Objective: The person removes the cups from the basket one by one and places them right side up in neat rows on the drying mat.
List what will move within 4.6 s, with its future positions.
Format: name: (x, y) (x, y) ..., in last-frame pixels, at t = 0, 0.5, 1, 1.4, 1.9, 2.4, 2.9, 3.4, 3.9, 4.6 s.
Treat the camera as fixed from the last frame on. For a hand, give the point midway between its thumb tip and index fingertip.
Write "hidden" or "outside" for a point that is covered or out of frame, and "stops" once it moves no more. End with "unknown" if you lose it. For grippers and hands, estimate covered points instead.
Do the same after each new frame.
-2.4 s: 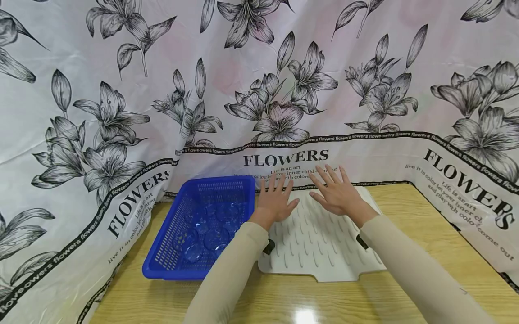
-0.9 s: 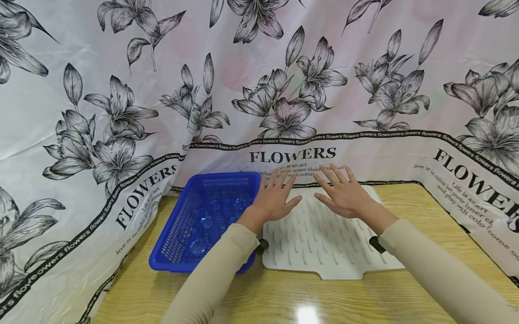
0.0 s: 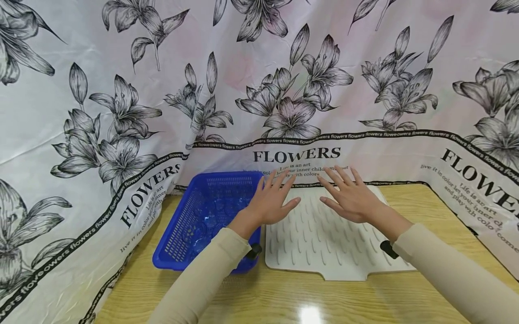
right hand: (323, 188) (327, 189) (332, 192) (335, 194) (343, 197) (350, 198) (356, 202) (365, 208) (372, 214) (379, 219)

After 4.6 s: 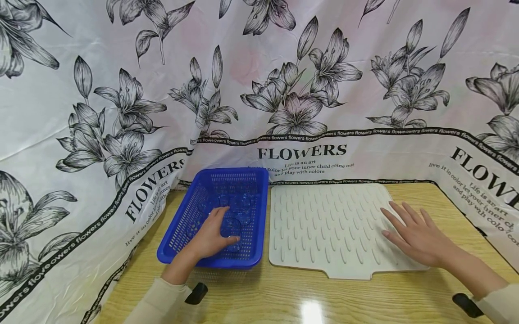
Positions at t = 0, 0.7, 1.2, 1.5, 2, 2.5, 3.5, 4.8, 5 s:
right hand: (385, 219) (390, 225) (394, 230) (395, 233) (396, 238) stops

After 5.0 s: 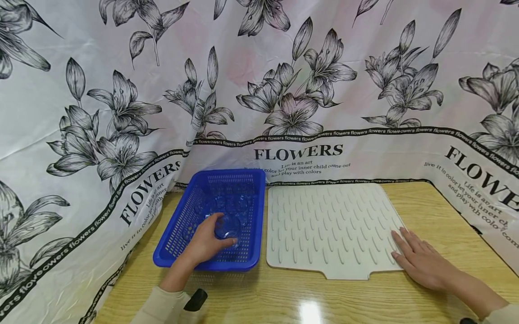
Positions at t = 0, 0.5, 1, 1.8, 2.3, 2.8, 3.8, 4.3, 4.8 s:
clear blue glass cup: (228, 228) (227, 225) (227, 223) (231, 218) (234, 215) (240, 213) (245, 206) (249, 204) (253, 202)
left hand: (234, 225) (235, 222) (236, 220) (240, 213) (242, 210) (248, 209) (254, 202) (257, 199) (261, 198)

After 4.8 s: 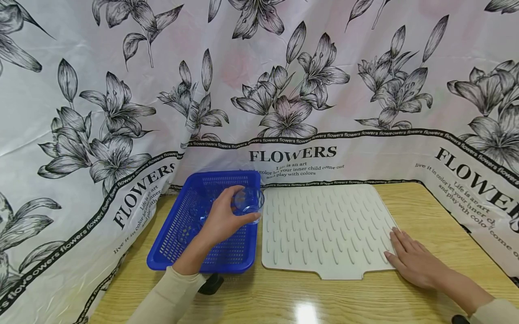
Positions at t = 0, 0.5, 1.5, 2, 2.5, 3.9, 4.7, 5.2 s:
clear blue glass cup: (248, 203) (257, 203) (275, 204) (280, 205) (286, 207) (305, 212) (317, 214) (320, 213)
left hand: (256, 199) (265, 198) (282, 200) (288, 200) (293, 202) (311, 207) (324, 209) (327, 208)

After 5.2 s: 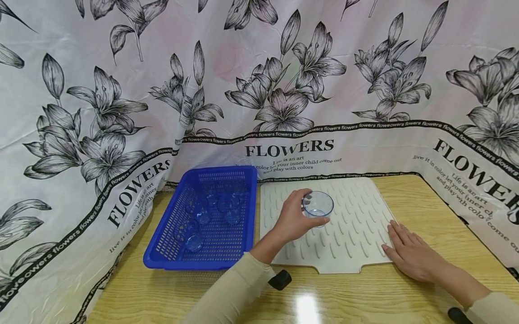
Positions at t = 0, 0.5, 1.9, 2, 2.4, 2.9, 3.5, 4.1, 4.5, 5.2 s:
clear blue glass cup: (317, 208) (321, 205) (329, 197) (329, 197) (333, 196) (338, 196) (348, 197) stops
left hand: (324, 203) (327, 200) (333, 193) (334, 192) (337, 191) (342, 190) (352, 192) stops

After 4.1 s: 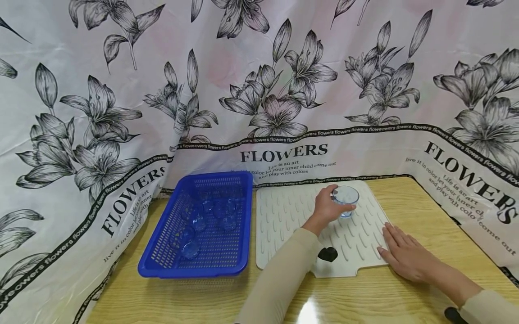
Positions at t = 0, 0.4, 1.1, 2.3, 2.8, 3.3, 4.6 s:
left hand: (349, 194) (349, 195) (349, 195) (345, 192) (342, 192) (343, 196) (316, 201)

